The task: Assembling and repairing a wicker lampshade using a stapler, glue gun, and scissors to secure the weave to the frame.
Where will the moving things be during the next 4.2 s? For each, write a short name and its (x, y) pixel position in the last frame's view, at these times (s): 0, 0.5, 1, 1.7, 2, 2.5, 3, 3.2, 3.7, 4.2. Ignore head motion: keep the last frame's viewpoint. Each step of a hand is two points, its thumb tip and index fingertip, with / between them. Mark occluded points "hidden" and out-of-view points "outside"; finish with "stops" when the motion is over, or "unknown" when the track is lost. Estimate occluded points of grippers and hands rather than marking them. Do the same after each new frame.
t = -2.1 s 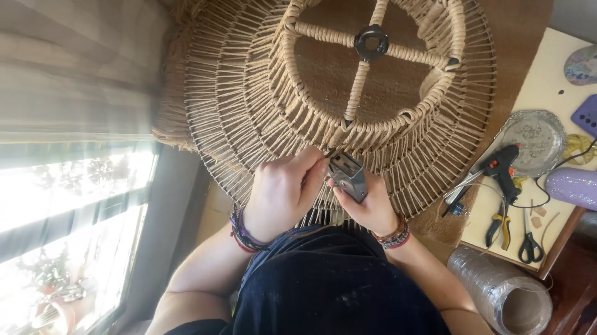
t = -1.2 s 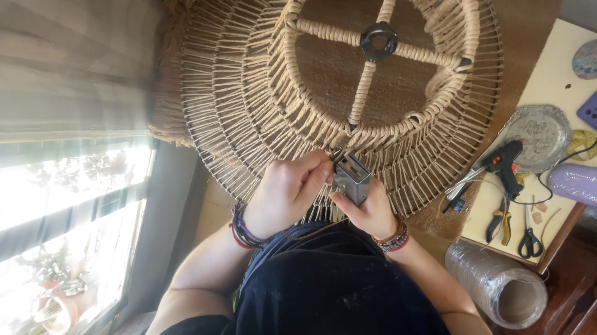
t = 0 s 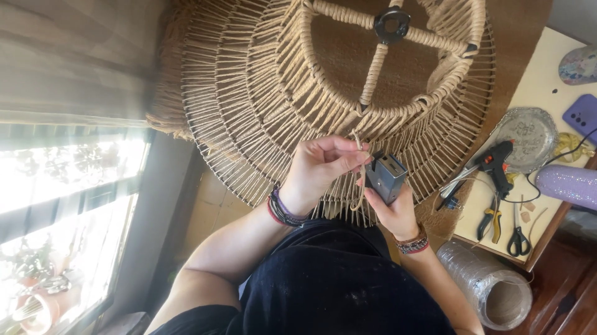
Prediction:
black and steel plier stapler: (385, 177) (388, 175) (388, 183) (337, 197) (338, 196) (340, 199) (329, 203) (325, 200) (323, 201) (330, 204)
loose strand of jute twine: (361, 158) (347, 148) (345, 149) (348, 145) (349, 144) (348, 142) (349, 144) (346, 142) stops
left hand: (370, 153)/(368, 146) (346, 157)/(347, 139) (343, 155)/(349, 140) (344, 147)/(343, 145) (344, 146)/(344, 150) (339, 145)/(343, 148) (340, 141)/(340, 143) (341, 143)/(342, 143) stops
right hand: (366, 186)/(363, 180) (368, 188)/(367, 177) (390, 212)/(374, 167) (356, 148)/(352, 144) (355, 148)/(354, 150) (360, 149)/(356, 146) (354, 148)/(350, 141) (351, 145)/(350, 141) (348, 147)/(349, 143) (353, 144)/(347, 145)

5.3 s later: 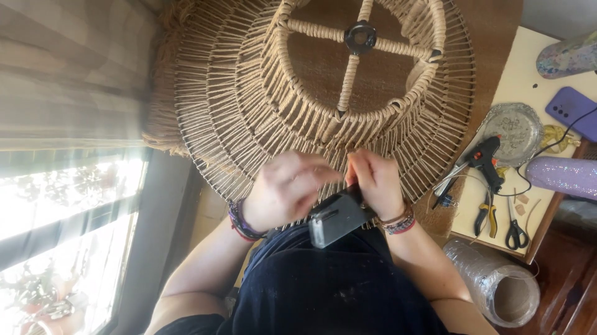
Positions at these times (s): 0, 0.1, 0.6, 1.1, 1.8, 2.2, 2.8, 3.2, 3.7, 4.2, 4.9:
black and steel plier stapler: (338, 218) (354, 218) (367, 208) (349, 174) (347, 171) (347, 172) (347, 171) (357, 179) (357, 182) (356, 186) (353, 185)
left hand: (313, 176)/(339, 176) (324, 197)/(367, 201) (366, 226)/(359, 196) (323, 160)/(319, 171) (316, 151)/(321, 162) (314, 150)/(318, 162) (317, 154)/(319, 165) (320, 153)/(331, 139) (323, 154)/(327, 147) (317, 152)/(325, 148) (319, 151)/(322, 151)
right hand: (352, 153)/(350, 178) (364, 149)/(357, 176) (358, 219)/(349, 195) (339, 188)/(345, 189) (327, 188)/(332, 179) (326, 187)/(333, 177) (323, 184)/(328, 179) (338, 193)/(338, 177) (342, 195)/(340, 184) (341, 201)/(344, 189) (342, 200)/(343, 183)

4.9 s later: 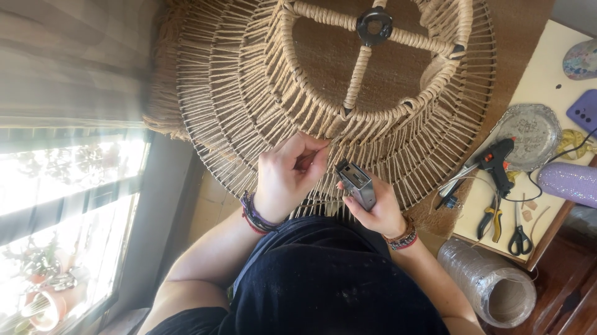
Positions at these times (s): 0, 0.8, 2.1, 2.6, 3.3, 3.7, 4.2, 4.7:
black and steel plier stapler: (356, 183) (369, 183) (377, 183) (457, 212) (495, 213) (475, 214) (486, 204) (479, 203)
black tweezers: (446, 195) (446, 195) (446, 195) hidden hidden hidden (456, 196) (453, 182)
left hand: (322, 148)/(326, 148) (324, 147)/(328, 145) (340, 150)/(331, 141) (485, 242)/(489, 173) (520, 219)/(506, 188) (450, 182)/(449, 181) (482, 185)/(473, 183) (475, 215)/(473, 209)
right hand: (343, 198)/(346, 180) (350, 203)/(349, 183) (376, 212)/(368, 170) (448, 240)/(447, 198) (503, 214)/(497, 208) (478, 216)/(482, 208) (487, 205)/(500, 194) (471, 208)/(470, 195)

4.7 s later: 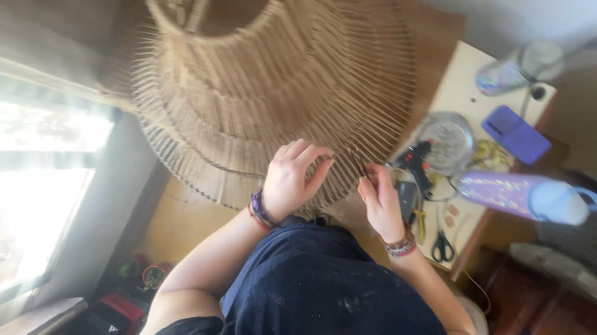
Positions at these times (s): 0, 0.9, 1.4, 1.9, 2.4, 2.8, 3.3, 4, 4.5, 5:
black tweezers: (361, 167) (236, 114) (227, 103) (234, 99) (233, 97) (231, 99) (233, 97) stops
loose strand of jute twine: (238, 172) (210, 83) (206, 80) (205, 78) (206, 77) (208, 80) (208, 80) (207, 81) (205, 80) (206, 76)
left hand: (330, 161)/(329, 156) (196, 79)/(195, 70) (190, 74)/(191, 67) (187, 71)/(192, 66) (188, 71)/(192, 66) (195, 77)/(193, 74) (191, 78)/(191, 74) (193, 77)/(189, 74) (189, 73)/(188, 71) (186, 71)/(188, 65)
right hand: (362, 181)/(363, 170) (232, 110)/(229, 96) (227, 99)/(216, 83) (229, 93)/(219, 81) (226, 91)/(220, 80) (225, 94)/(219, 81) (229, 95)/(231, 88) (234, 100)/(231, 92) (229, 97)/(230, 92) (240, 105)/(236, 93)

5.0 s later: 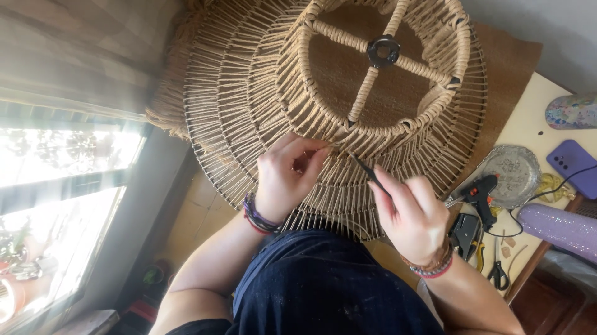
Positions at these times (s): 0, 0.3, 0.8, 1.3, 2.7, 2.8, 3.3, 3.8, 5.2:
black tweezers: (370, 175) (366, 190) (355, 186) (357, 179) (344, 171) (352, 177) (343, 170) (343, 169) (362, 179)
loose strand of jute twine: (335, 148) (330, 156) (326, 162) stops
left hand: (323, 148)/(327, 143) (324, 163)/(328, 154) (319, 164)/(327, 158) (319, 166)/(325, 161) (321, 170)/(325, 172) stops
right hand: (379, 185)/(378, 173) (365, 187)/(366, 179) (357, 187)/(358, 180) (365, 185)/(360, 177) (368, 187)/(354, 175) (363, 188)/(358, 178) (366, 185)/(352, 175) (364, 182)/(349, 173) (358, 183)/(356, 173)

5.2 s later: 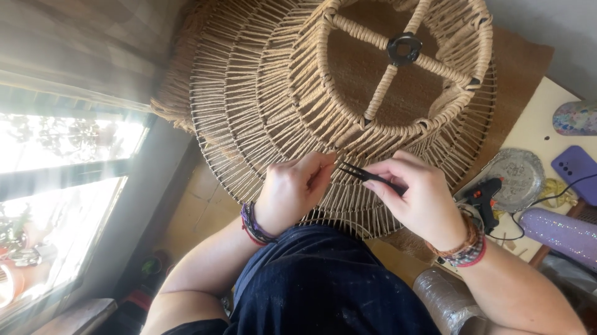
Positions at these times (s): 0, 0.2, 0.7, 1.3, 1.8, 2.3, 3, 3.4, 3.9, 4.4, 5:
black tweezers: (371, 178) (369, 181) (368, 183) (367, 178) (362, 179) (355, 174) (364, 179) (361, 182) (381, 211) (438, 240) (439, 220)
left hand: (330, 167)/(335, 164) (325, 165)/(332, 157) (331, 158)/(328, 156) (328, 161)/(331, 162) (329, 160)/(328, 163) (325, 166)/(328, 163) (323, 168)/(328, 163) (327, 165)/(327, 163) (326, 162)/(319, 151) (441, 246)/(435, 240) (435, 228)/(441, 215)
right hand: (367, 181)/(365, 171) (362, 184)/(363, 171) (363, 181)/(363, 172) (367, 181)/(365, 174) (364, 182)/(362, 172) (362, 183)/(360, 174) (362, 179)/(360, 173) (362, 182)/(358, 173) (376, 211)/(381, 202) (424, 251)/(442, 243) (444, 252)/(483, 250)

